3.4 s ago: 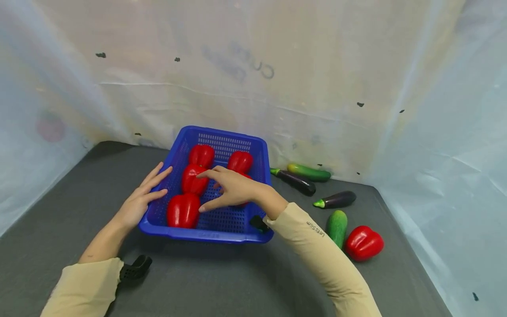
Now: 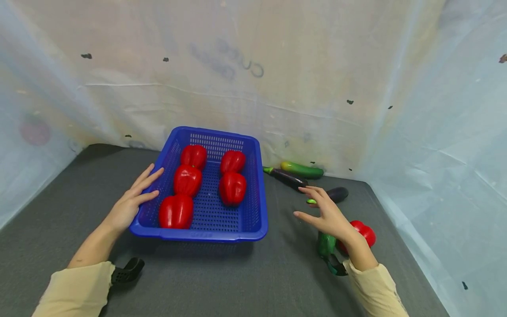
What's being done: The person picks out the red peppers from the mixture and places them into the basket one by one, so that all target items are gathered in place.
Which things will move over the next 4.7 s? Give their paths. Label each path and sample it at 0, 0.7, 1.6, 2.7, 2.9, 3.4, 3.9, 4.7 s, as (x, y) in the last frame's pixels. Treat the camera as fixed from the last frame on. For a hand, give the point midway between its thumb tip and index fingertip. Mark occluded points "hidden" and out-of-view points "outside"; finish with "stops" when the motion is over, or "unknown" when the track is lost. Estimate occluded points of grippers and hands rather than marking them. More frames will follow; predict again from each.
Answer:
red bell pepper: (359, 237) (359, 237) (359, 237) (354, 234) (353, 230) (350, 225) (340, 212) (326, 205)
right hand: (292, 202) (309, 212) (332, 222) (342, 233) (341, 231) (339, 225) (331, 215) (318, 209)

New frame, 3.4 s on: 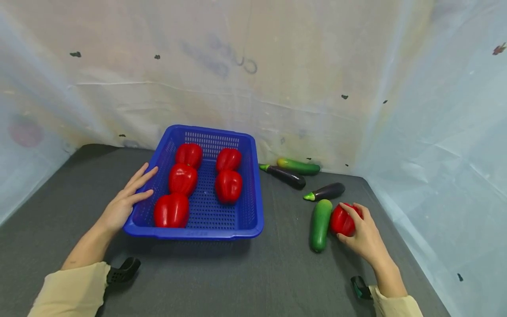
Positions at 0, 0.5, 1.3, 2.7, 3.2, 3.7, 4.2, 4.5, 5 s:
red bell pepper: (345, 220) (336, 208) (322, 201) (290, 192) (278, 191) (266, 188) (249, 192) (243, 198) (235, 207)
right hand: (336, 220) (327, 211) (315, 206) (284, 198) (273, 199) (262, 194) (244, 198) (236, 200) (228, 209)

